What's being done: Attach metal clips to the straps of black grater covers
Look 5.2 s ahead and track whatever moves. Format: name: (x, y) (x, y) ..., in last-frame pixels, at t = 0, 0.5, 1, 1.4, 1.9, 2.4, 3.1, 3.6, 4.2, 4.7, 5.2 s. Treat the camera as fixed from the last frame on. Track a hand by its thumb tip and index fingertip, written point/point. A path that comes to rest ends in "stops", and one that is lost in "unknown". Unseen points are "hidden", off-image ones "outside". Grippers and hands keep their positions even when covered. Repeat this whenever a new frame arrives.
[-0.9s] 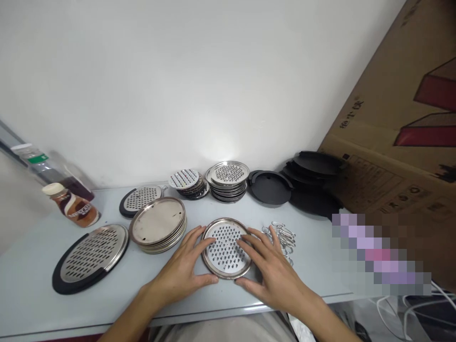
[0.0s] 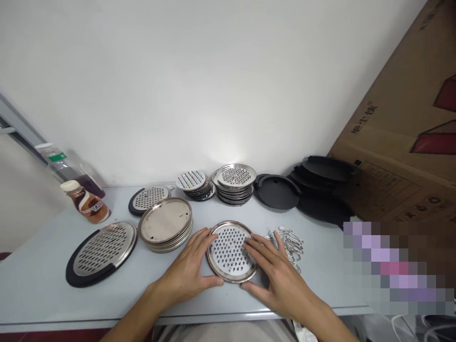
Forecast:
round perforated steel grater disc: (234, 175) (234, 175) (238, 174) (240, 173) (237, 156) (220, 203) (221, 246) (222, 250) (229, 248) (229, 246) (230, 243)
round perforated steel grater disc: hidden hidden hidden hidden (251, 194) (253, 184) (253, 166) (232, 177) stops
left hand: (218, 280)/(218, 236) (222, 262)/(219, 222) (233, 188)/(235, 183) (234, 183)/(237, 185) (226, 169)/(229, 169) (192, 214)/(193, 214) (189, 241)/(193, 242) (195, 246)/(196, 244) (202, 246)/(200, 237) (209, 253)/(206, 237) (208, 250)/(204, 230)
right hand: (247, 281)/(242, 246) (248, 282)/(245, 243) (248, 282)/(246, 243) (248, 285)/(246, 243) (252, 265)/(253, 232) (247, 207)/(250, 204) (261, 179)/(260, 185) (247, 195)/(253, 199) (246, 285)/(249, 227) (246, 280)/(246, 230) (246, 277)/(250, 225)

